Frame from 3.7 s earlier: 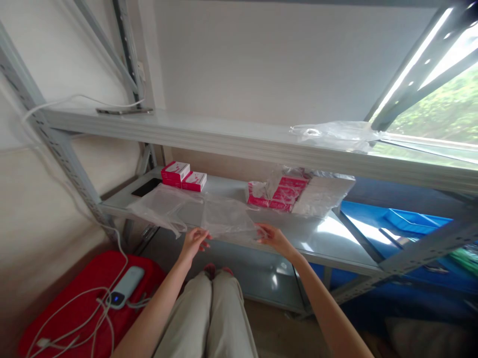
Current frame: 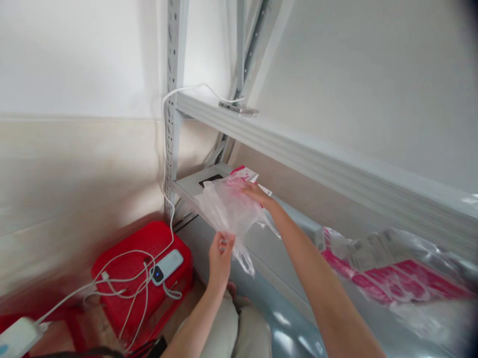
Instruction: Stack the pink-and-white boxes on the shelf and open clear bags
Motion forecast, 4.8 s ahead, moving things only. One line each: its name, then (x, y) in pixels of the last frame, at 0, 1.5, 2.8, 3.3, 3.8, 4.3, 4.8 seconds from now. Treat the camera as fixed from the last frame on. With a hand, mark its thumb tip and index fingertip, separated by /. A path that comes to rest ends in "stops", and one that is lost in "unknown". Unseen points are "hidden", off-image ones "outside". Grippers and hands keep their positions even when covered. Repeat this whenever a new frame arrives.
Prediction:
clear plastic bag: (336, 249) (336, 249) (340, 244) (334, 297) (344, 295) (329, 291) (316, 292)
pink-and-white box: (336, 258) (336, 258) (339, 249) (336, 307) (342, 309) (342, 298) (329, 296)
left hand: (235, 233)/(231, 241) (243, 234)/(223, 227) (267, 264)/(250, 242) (337, 283)/(345, 279) (312, 245)/(300, 227) (308, 288)/(315, 289) (288, 285)/(283, 280)
right hand: (239, 189)/(238, 184) (248, 212)/(250, 201) (346, 245)/(342, 240) (349, 294)/(331, 278) outside/(431, 335) (348, 321)/(341, 314) (330, 337)/(328, 337)

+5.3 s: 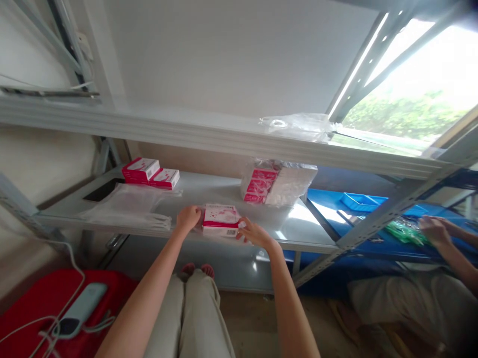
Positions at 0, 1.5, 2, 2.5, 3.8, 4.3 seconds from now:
clear plastic bag: (220, 224) (220, 227) (229, 218) stops
pink-and-white box: (221, 220) (218, 217) (225, 191) (173, 171) (161, 175) (163, 175)
left hand: (199, 210)/(200, 212) (197, 252)/(207, 249) (193, 213)/(194, 200) (171, 175)/(165, 167) (148, 180)/(158, 168) (151, 179)/(157, 167)
right hand: (240, 230)/(237, 224) (224, 235)/(214, 204) (225, 192)/(225, 178) unknown

